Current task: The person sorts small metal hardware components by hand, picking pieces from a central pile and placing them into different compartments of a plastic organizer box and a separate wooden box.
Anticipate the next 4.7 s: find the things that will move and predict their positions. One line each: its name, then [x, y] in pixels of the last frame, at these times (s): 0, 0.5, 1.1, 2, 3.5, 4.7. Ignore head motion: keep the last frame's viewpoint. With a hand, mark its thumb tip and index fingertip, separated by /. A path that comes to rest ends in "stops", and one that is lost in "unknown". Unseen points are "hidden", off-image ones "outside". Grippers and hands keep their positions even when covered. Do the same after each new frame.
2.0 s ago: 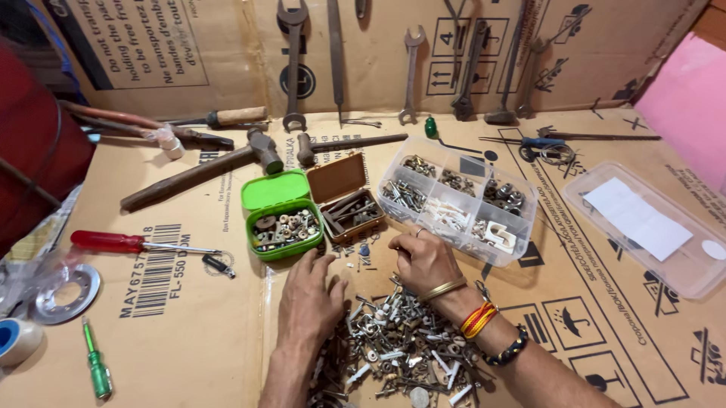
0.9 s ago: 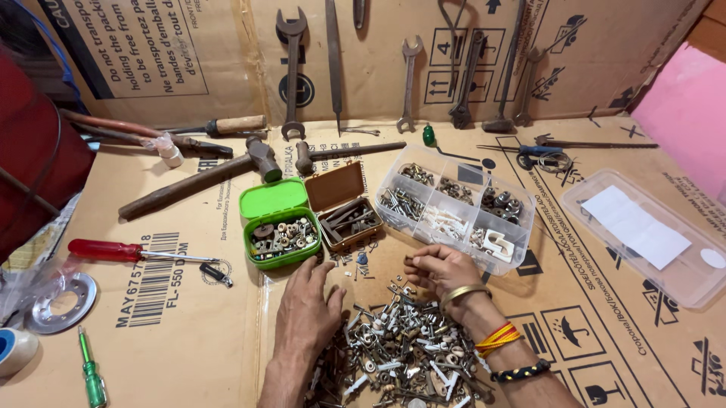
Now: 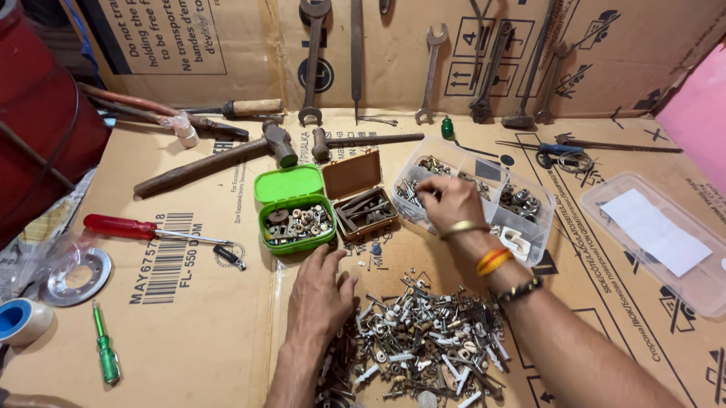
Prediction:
right hand: [425, 192]/[417, 186] [378, 253]/[370, 249] [387, 252]/[381, 251] [366, 209]/[362, 202] [501, 225]/[502, 221] [398, 271]/[398, 265]

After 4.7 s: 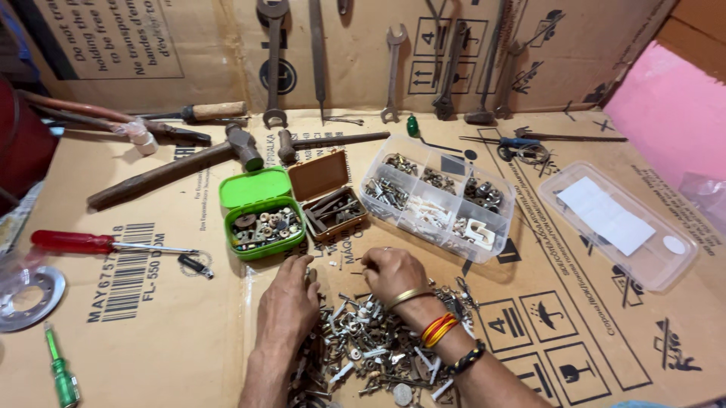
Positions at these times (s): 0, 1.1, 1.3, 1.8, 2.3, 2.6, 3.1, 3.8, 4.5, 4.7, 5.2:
left hand: [314, 284]/[306, 255] [311, 285]/[303, 256] [307, 288]/[298, 260] [310, 286]/[303, 257] [314, 285]/[297, 259] [309, 275]/[292, 260] [299, 263]/[298, 249] [271, 263]/[265, 264] [230, 252]/[215, 237] [233, 257]/[220, 235] [242, 263]/[227, 232]
right hand: [367, 269]/[367, 263] [467, 235]/[460, 228] [472, 234]/[466, 224] [474, 232]/[469, 220] [412, 270]/[409, 261] [406, 283]/[401, 270] [409, 282]/[405, 271] [408, 280]/[405, 269] [405, 282]/[403, 271] [407, 282]/[405, 271] [277, 278]/[270, 275]

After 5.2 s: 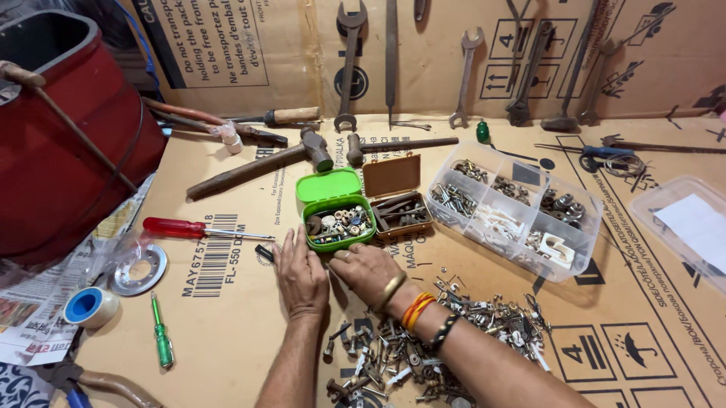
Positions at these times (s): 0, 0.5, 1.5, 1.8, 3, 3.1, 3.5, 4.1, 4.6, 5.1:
left hand: [310, 254]/[299, 225] [342, 256]/[293, 223] [360, 271]/[353, 230] [357, 271]/[351, 231] [354, 270]/[348, 230] [352, 270]/[346, 230] [356, 270]/[352, 229] [353, 268]/[348, 229] [355, 266]/[347, 226] [346, 262]/[328, 221]
right hand: [341, 272]/[335, 268] [421, 245]/[412, 240] [468, 194]/[468, 191] [448, 242]/[444, 235] [539, 236]/[533, 226] [531, 240]/[528, 231] [475, 265]/[474, 257] [449, 296]/[448, 290] [449, 301]/[448, 295] [424, 319]/[425, 309]

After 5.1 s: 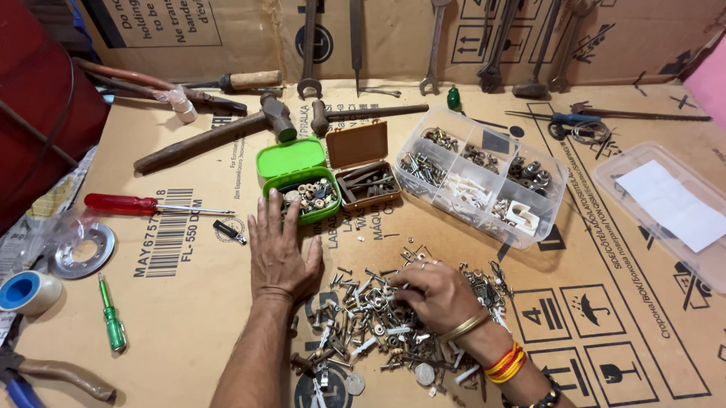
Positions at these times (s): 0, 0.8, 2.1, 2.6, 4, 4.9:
pile of mixed screws and hardware: [391, 326] [391, 326] [391, 326] [391, 326] [401, 314] [429, 294]
left hand: [315, 238]/[293, 196] [315, 239]/[294, 197] [316, 239]/[297, 197] [317, 239]/[299, 197] [314, 238]/[294, 197] [298, 227]/[293, 195]
right hand: [394, 294]/[395, 285] [498, 223]/[498, 211] [507, 220]/[506, 211] [441, 289]/[428, 252] outside/[319, 391] [365, 278]/[365, 263]

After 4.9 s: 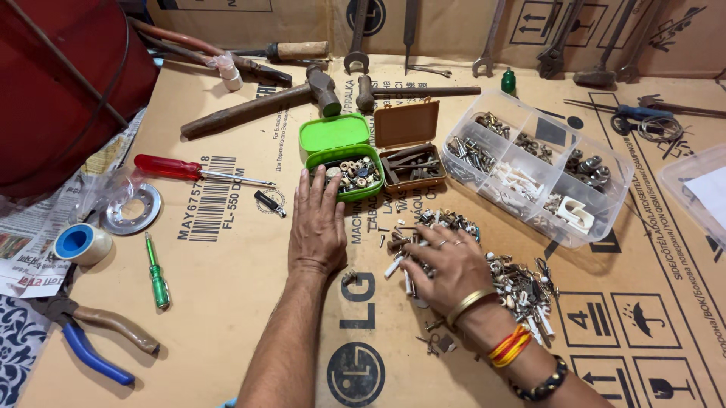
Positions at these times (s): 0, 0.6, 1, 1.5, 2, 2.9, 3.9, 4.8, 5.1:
left hand: [338, 204]/[336, 172] [332, 203]/[337, 173] [331, 204]/[323, 173] [333, 202]/[329, 170] [342, 209]/[330, 177] [357, 220]/[334, 179] [353, 221]/[319, 178] stops
right hand: [405, 262]/[404, 247] [344, 269]/[338, 266] [446, 197]/[442, 187] [402, 212]/[397, 202] [397, 241]/[391, 228] [494, 178]/[492, 173] [445, 229]/[426, 214] [566, 193]/[567, 186] [489, 225]/[480, 218]

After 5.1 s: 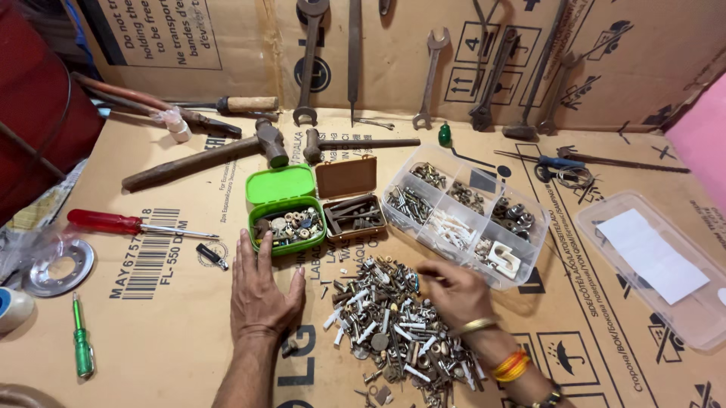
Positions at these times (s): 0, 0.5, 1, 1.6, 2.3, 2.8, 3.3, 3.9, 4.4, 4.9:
right hand: [426, 273]/[418, 266] [407, 280]/[404, 268] [429, 195]/[428, 186] [384, 290]/[365, 290] [464, 229]/[467, 221] [361, 298]/[350, 301] [335, 322]/[326, 319] [463, 225]/[462, 208] [335, 373]/[317, 356] [359, 338]/[351, 340]

